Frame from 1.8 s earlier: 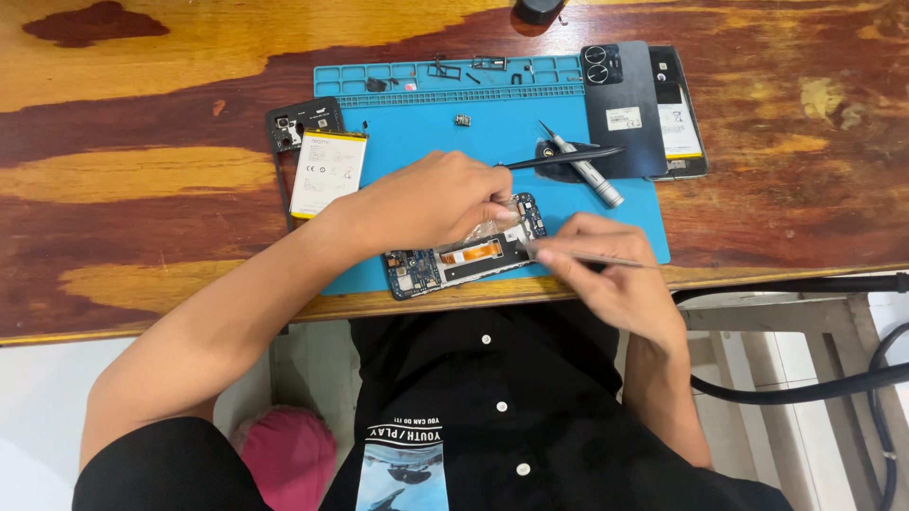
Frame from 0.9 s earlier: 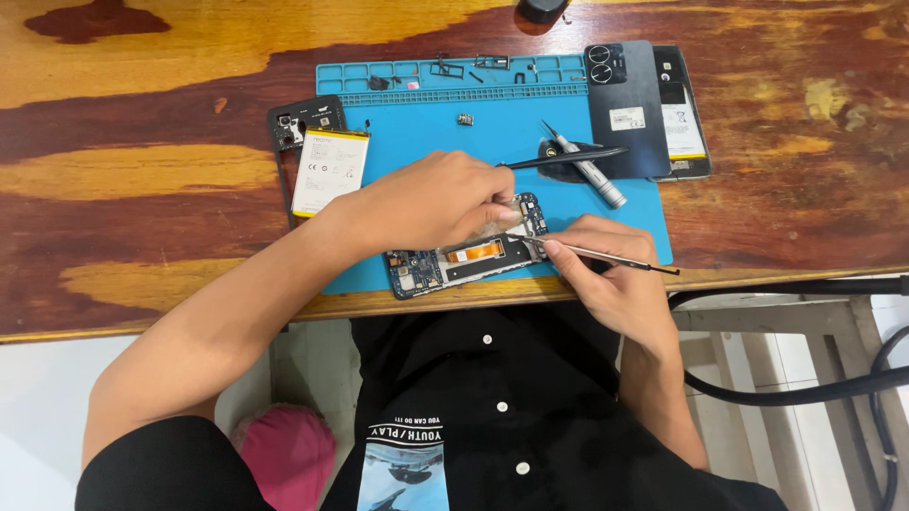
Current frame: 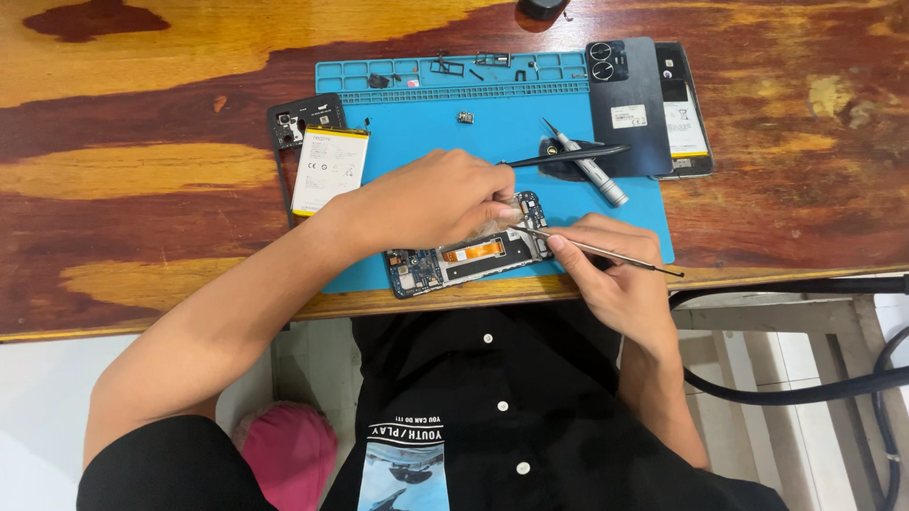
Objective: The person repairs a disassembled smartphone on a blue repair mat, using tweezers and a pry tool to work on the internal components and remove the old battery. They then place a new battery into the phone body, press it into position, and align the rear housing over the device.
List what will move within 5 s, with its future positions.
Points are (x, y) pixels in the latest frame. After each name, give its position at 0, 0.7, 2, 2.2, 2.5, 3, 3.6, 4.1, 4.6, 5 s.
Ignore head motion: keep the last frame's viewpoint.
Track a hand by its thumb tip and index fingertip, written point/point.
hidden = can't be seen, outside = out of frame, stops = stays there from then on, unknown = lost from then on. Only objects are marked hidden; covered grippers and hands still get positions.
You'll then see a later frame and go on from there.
thin metal pry tool: (596, 251) (574, 204) (574, 176) (592, 166) (572, 155) (603, 136) (665, 197) (712, 197) (733, 201) (738, 205)
left hand: (512, 213)/(496, 202) (499, 166)/(482, 161) (502, 136)/(485, 131) (515, 127)/(498, 120) (498, 111)/(481, 106) (541, 88)/(522, 80) (583, 150)/(564, 139) (595, 168)/(599, 162) (638, 175)/(622, 164) (625, 167)/(625, 166)
right hand: (549, 237)/(543, 227) (531, 198)/(526, 186) (529, 172)/(526, 158) (547, 161)/(543, 155) (526, 148)/(523, 140) (558, 137)/(553, 123) (614, 190)/(608, 186) (656, 185)/(640, 179) (677, 190)/(663, 184) (686, 192)/(671, 184)

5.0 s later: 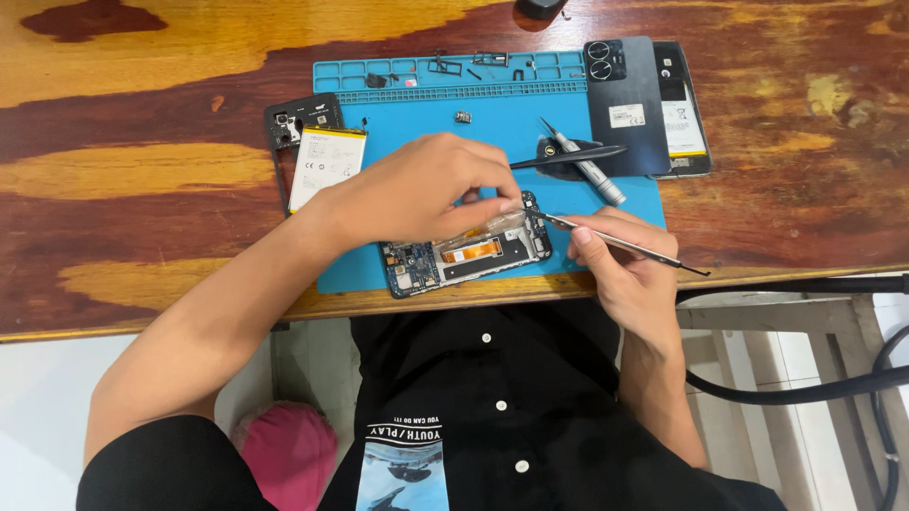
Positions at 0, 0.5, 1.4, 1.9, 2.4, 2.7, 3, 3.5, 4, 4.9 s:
thin metal pry tool: (619, 241) (642, 253) (712, 237) (653, 250) (627, 277) (633, 268) (620, 268) (609, 270) (599, 264) (593, 276)
left hand: (505, 210)/(510, 207) (489, 185)/(488, 181) (595, 195)/(550, 172) (552, 233)/(529, 223) (544, 244)/(525, 230) (553, 235)/(531, 221) (547, 232)/(525, 218) (540, 227)/(519, 214) (537, 232)/(536, 221) (524, 241)/(524, 231)
right hand: (575, 228)/(563, 220) (596, 239)/(584, 231) (662, 228)/(652, 220) (619, 241)/(613, 234) (580, 265)/(579, 260) (587, 257)/(585, 255) (577, 256)/(575, 251) (567, 259)/(566, 252) (562, 255)/(561, 241) (551, 267)/(549, 252)

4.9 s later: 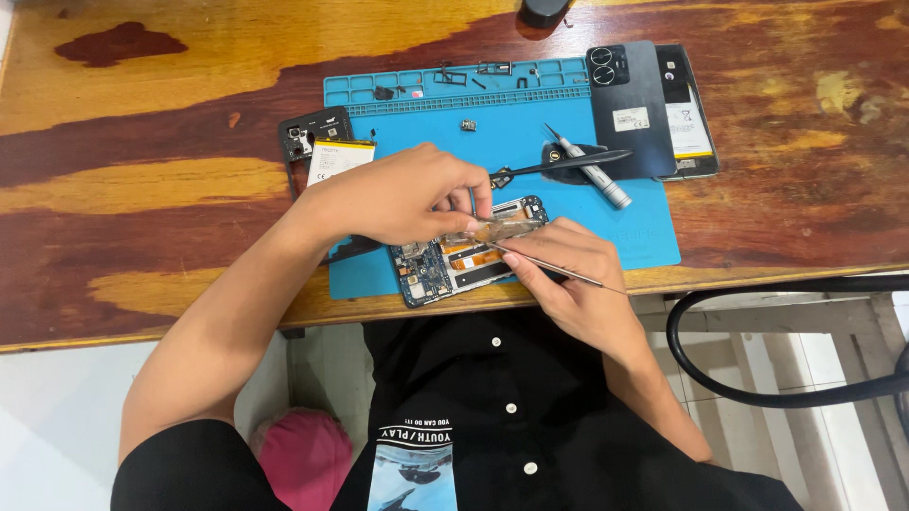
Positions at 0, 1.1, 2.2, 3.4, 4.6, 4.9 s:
thin metal pry tool: (554, 267) (593, 269) (558, 282) (556, 285) (554, 294) (552, 296)
left hand: (474, 227)/(477, 216) (439, 191)/(439, 178) (476, 239)/(458, 227) (473, 248)/(454, 236) (470, 258)/(451, 246) (470, 260)/(451, 247)
right hand: (504, 257)/(502, 238) (544, 257)/(534, 249) (510, 267)/(510, 255) (512, 270)/(510, 260) (506, 281)/(506, 274) (506, 281)/(506, 272)

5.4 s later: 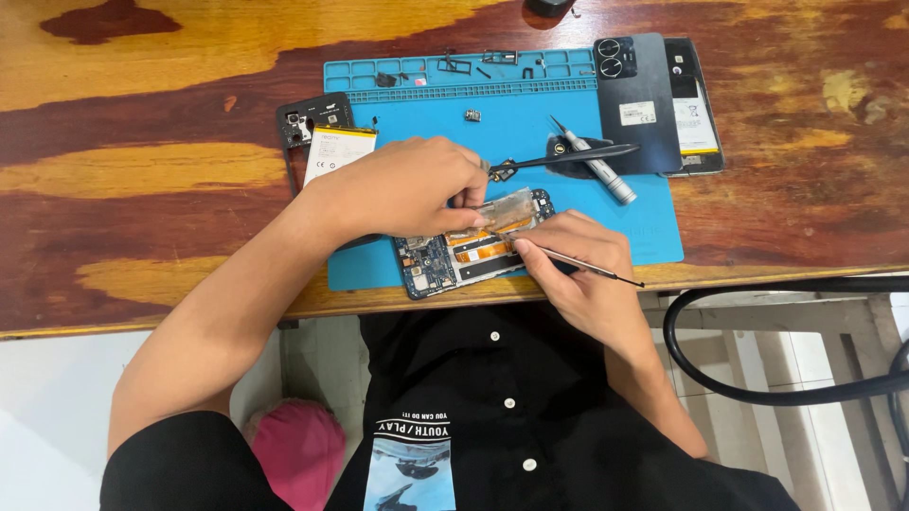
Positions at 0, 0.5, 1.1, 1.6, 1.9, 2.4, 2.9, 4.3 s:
thin metal pry tool: (567, 258) (571, 256) (566, 263) (572, 265) (568, 267) (569, 268) (565, 269) (578, 278)
right hand: (518, 244)/(518, 235) (521, 244)/(520, 237) (519, 249)/(519, 241) (520, 252)/(522, 248) (516, 254)/(517, 249) (517, 255)/(520, 252) (515, 257)/(516, 251) (534, 269)/(523, 251)

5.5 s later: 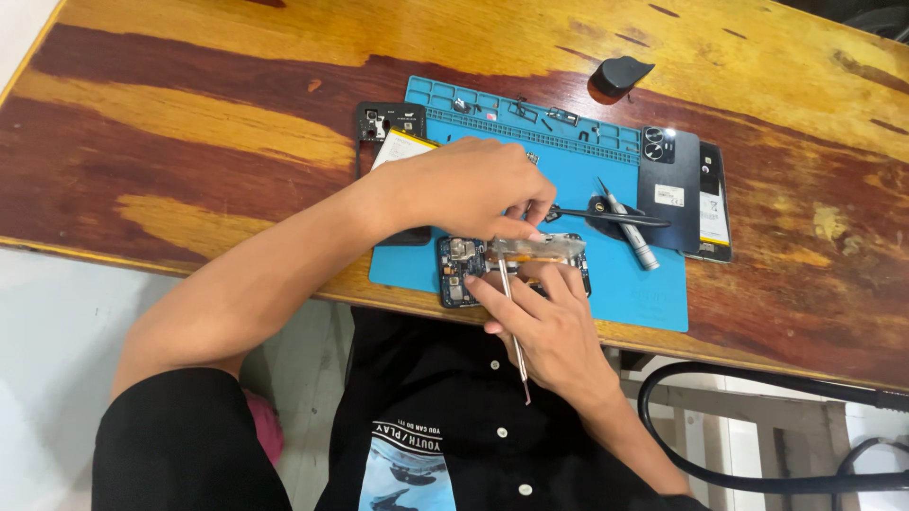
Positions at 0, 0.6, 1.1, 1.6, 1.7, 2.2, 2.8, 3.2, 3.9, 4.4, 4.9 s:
thin metal pry tool: (514, 326) (565, 323) (660, 271) (639, 275) (638, 274) (638, 284) (662, 290) (677, 251) (753, 254) (745, 259) (759, 270)
black cleaning brush: (594, 214) (594, 214) (594, 214) (594, 214) (594, 214) (594, 214) (594, 214) (599, 219) (661, 172) (638, 189) (624, 215)
left hand: (527, 239)/(525, 221) (525, 236)/(521, 215) (529, 242)/(526, 234) (503, 271)/(497, 247) (492, 280)/(495, 265) (482, 323)/(471, 286) (506, 278)/(474, 253) (504, 289)/(506, 233) (459, 155)/(401, 114) (446, 191)/(397, 99) (446, 187)/(401, 105)
right hand: (480, 326)/(471, 278) (539, 302)/(530, 291) (618, 245)/(617, 238) (599, 259)/(600, 249) (598, 260)/(601, 251) (597, 263)/(600, 254) (615, 274)/(622, 240) (646, 235)/(649, 214) (749, 201)/(716, 228) (720, 204)/(700, 232) (717, 214)/(707, 254)

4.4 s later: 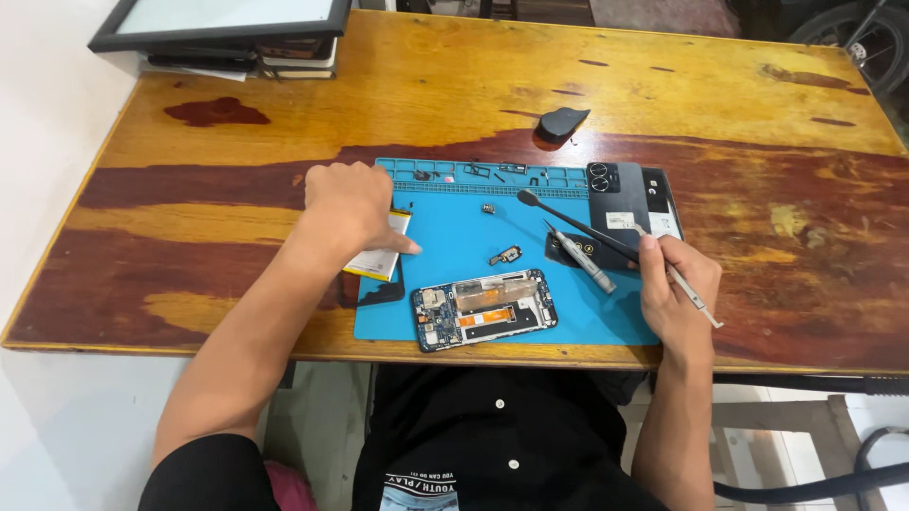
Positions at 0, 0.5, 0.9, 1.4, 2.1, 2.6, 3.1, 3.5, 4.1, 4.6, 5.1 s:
thin metal pry tool: (680, 280) (690, 288) (694, 292) (683, 278) (634, 280) (632, 281) (639, 296) (595, 336) (592, 344) (584, 344) (582, 345)
black cleaning brush: (585, 230) (575, 255) (585, 261) (591, 245) (561, 255) stops
small black phone module: (504, 255) (504, 255) (504, 255) (504, 255) (504, 255) (512, 265) (530, 290) (545, 313) (556, 302) (547, 301) (541, 301)
left hand: (415, 260)/(366, 193) (414, 257)/(370, 196) (403, 268)/(364, 194) (505, 279)/(507, 250) (497, 271)/(509, 252) (499, 271)/(522, 258) (516, 299)/(530, 294) (527, 318)/(536, 319) (516, 344)/(518, 280) (525, 345)/(525, 299) (519, 344)/(525, 306)
right hand: (646, 235)/(639, 261) (643, 245)/(646, 279) (647, 241)/(659, 283) (636, 234)/(643, 253) (593, 259)/(607, 260) (592, 260)/(604, 262) (596, 271)/(608, 264) (541, 335)/(559, 326) (547, 323)/(562, 314) (541, 328)/(552, 313) (539, 331)/(546, 317)

